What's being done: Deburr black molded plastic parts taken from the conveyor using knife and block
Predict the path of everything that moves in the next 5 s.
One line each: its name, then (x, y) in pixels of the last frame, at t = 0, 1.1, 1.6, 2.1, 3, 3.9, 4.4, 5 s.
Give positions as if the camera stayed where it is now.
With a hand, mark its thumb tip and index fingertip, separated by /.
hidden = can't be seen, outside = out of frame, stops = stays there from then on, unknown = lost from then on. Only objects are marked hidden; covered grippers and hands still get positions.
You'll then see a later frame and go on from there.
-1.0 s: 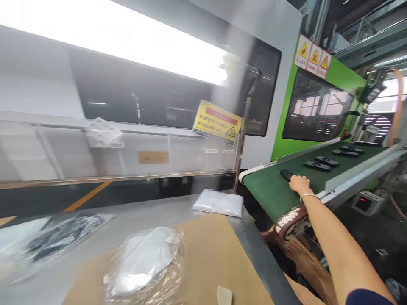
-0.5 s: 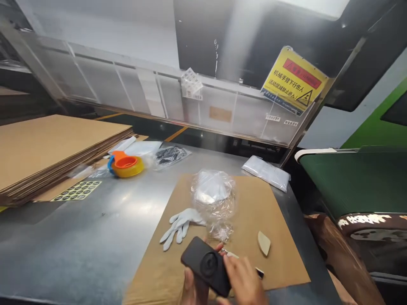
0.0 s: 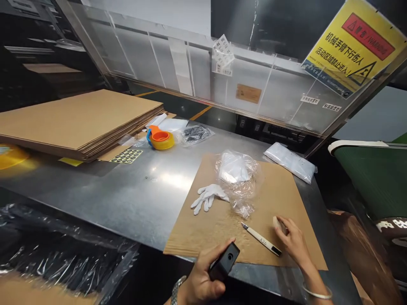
black molded plastic part: (225, 261) (212, 248) (217, 281) (222, 268) (217, 256) (227, 278) (226, 281) (214, 264)
beige wedge-shaped block: (279, 225) (223, 294) (228, 250) (222, 265) (268, 229) (275, 223) stops
left hand: (222, 286)/(234, 239) (205, 225)/(226, 229) (212, 242)/(241, 261) (213, 245)/(234, 254) (215, 240)/(223, 236) (235, 301)/(231, 262) (235, 299)/(229, 253) (212, 240)/(228, 260)
right hand: (277, 226)/(275, 219) (229, 301)/(224, 276) (236, 265)/(227, 247) (228, 273)/(219, 257) (266, 232)/(266, 221) (242, 268)/(240, 265) (242, 269)/(241, 268) (251, 233)/(251, 229)

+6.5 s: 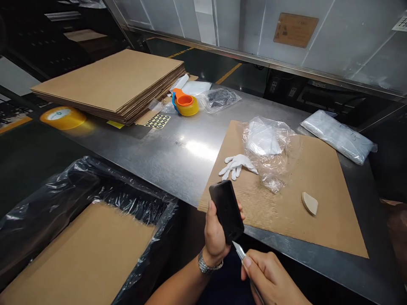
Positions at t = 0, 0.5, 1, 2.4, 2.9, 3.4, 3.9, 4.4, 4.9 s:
black molded plastic part: (226, 211) (225, 211) (225, 212) (213, 217) (216, 217) (222, 213) (226, 216) (226, 217) (230, 217)
utility knife: (249, 270) (247, 270) (248, 268) (245, 269) (247, 268) (268, 255) (276, 264) (276, 266) (284, 267)
left hand: (212, 198)/(236, 200) (212, 200)/(235, 200) (211, 201)/(236, 202) (194, 219)/(219, 204) (199, 217)/(222, 204) (207, 202)/(228, 200) (212, 201)/(235, 203) (212, 204)/(235, 204) (217, 200)/(238, 204)
right hand: (241, 255)/(243, 282) (239, 256)/(242, 282) (240, 253)/(243, 281) (248, 264)/(243, 252) (253, 266)/(245, 252) (267, 252)/(259, 246) (260, 257)/(256, 239) (259, 258)/(256, 242) (261, 255)/(259, 238)

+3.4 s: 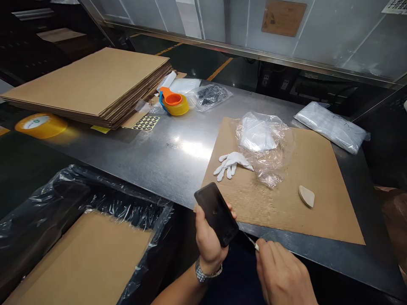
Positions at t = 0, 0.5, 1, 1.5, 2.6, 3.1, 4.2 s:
black molded plastic part: (216, 214) (220, 217) (220, 218) (224, 218) (229, 217) (245, 227) (250, 243)
utility knife: (265, 254) (273, 263) (274, 265) (282, 265) (260, 257) (258, 246) (284, 218)
left hand: (200, 204)/(222, 200) (205, 202)/(229, 203) (205, 206)/(229, 204) (211, 202)/(233, 204) (218, 199)/(239, 206) (242, 207)/(248, 221) (246, 217)/(262, 240)
right hand: (264, 251)/(257, 245) (257, 255)/(253, 237) (257, 257)/(253, 241) (258, 253)/(256, 236) (250, 249)/(253, 271) (242, 249)/(249, 251) (264, 220)/(265, 206)

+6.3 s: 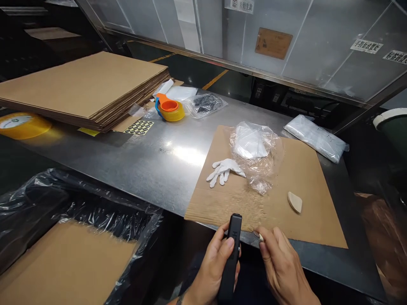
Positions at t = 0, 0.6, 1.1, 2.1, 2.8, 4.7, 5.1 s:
utility knife: (270, 245) (275, 252) (277, 251) (278, 252) (278, 250) (263, 233) (257, 234)
left hand: (234, 235)/(234, 224) (235, 239)/(236, 228) (236, 238)/(238, 229) (236, 240)/(237, 229) (235, 243)/(239, 232) unknown
right hand: (262, 245)/(253, 233) (259, 248)/(254, 240) (260, 248)/(255, 238) (260, 249)/(256, 238) (261, 246)/(255, 234) (250, 225)/(250, 241) (242, 230)/(242, 239)

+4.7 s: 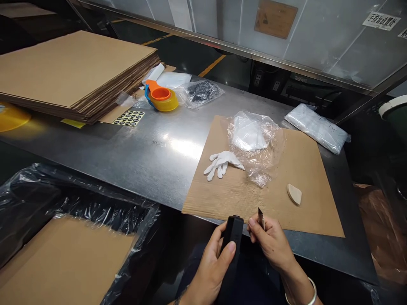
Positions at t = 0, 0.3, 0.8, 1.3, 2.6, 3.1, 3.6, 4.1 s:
black molded plastic part: hidden (230, 252) (225, 240) (227, 246) (225, 260) (225, 261) (225, 234) (227, 231)
utility knife: (263, 228) (257, 229) (270, 208) (272, 204) stops
right hand: (249, 220)/(249, 235) (241, 224)/(241, 233) (261, 201)/(260, 203) (241, 220)/(236, 210) (241, 228)/(240, 225) (243, 230)/(243, 228) (240, 231)/(240, 230) (238, 243)/(233, 229)

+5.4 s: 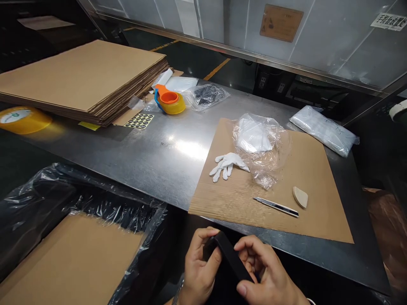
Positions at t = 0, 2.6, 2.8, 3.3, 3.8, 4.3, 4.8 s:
black molded plastic part: (230, 260) (239, 200) stops
crumpled clear plastic bag with white contents: (259, 143) (257, 140) (258, 139) (264, 137) (270, 132) (269, 138) (264, 142)
left hand: (225, 243)/(218, 235) (236, 191)/(238, 194) (244, 177)/(248, 178) (275, 146)/(274, 147) (287, 140)/(283, 144) (273, 143)/(271, 147) (244, 173)/(246, 169)
right hand: (238, 295)/(232, 248) (262, 143)/(262, 141) (268, 143)/(266, 142) (280, 149)/(273, 152) (297, 148)/(288, 146) (282, 154)/(281, 161) (258, 174)/(257, 180)

